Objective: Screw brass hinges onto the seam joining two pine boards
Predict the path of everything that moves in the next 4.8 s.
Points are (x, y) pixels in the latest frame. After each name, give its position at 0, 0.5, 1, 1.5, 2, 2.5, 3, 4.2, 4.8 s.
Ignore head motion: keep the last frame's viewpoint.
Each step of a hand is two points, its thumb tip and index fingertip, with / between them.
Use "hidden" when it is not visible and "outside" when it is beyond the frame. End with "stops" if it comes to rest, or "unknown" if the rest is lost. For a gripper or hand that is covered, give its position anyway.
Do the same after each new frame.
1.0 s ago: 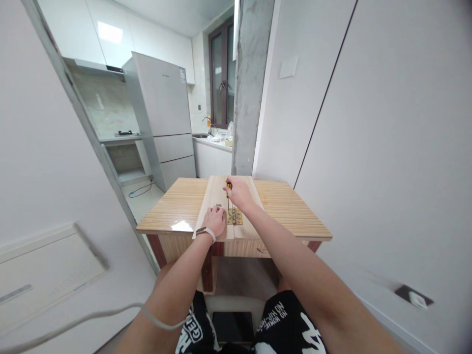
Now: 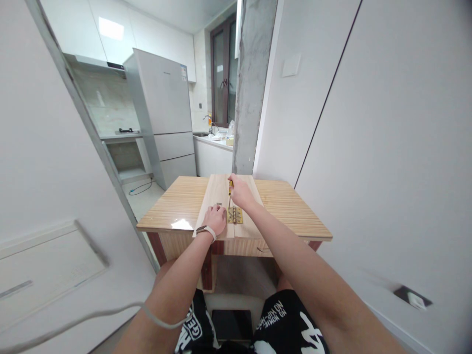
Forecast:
yellow and black screwdriver: (230, 193) (231, 192) (230, 193) (229, 192) (229, 192) (230, 193) (230, 193) (233, 191) (253, 209)
right hand: (232, 187)/(227, 181) (231, 187)/(228, 181) (228, 186)/(228, 182) (231, 187)/(227, 180) (228, 188)/(225, 180) (228, 187)/(228, 180) (228, 186)/(227, 181) (238, 186)/(231, 179) (260, 207)/(260, 203)

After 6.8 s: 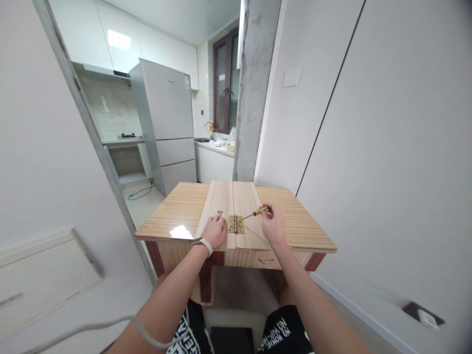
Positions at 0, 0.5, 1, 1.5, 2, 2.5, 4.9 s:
yellow and black screwdriver: (255, 213) (252, 213) (249, 210) (247, 208) (249, 208) (247, 208) (246, 206)

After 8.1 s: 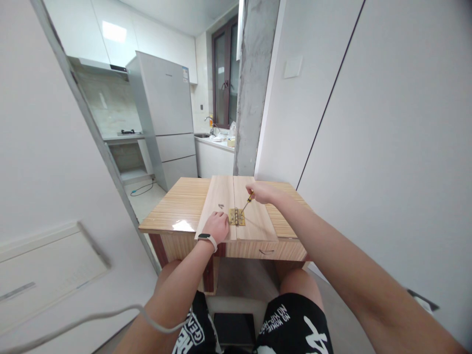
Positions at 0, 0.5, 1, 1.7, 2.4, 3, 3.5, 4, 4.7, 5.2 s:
right hand: (253, 198)/(250, 197) (248, 194)/(251, 196) (247, 195)/(251, 193) (251, 198)/(250, 195) (253, 198)/(250, 196) (247, 194)/(253, 198) (247, 198)/(250, 194) (249, 194)/(252, 196) (247, 190)/(257, 200) (252, 198)/(252, 198)

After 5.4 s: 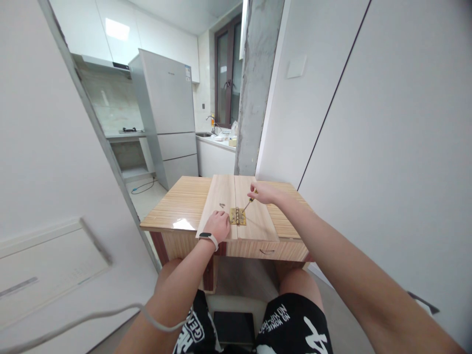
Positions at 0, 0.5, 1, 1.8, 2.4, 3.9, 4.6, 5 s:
right hand: (249, 194)/(252, 192) (252, 196)/(252, 197) (248, 194)/(255, 195) (254, 200)/(251, 193) (253, 197)/(253, 196) (256, 201)/(255, 197) (256, 194)/(257, 194) (251, 198)/(251, 192)

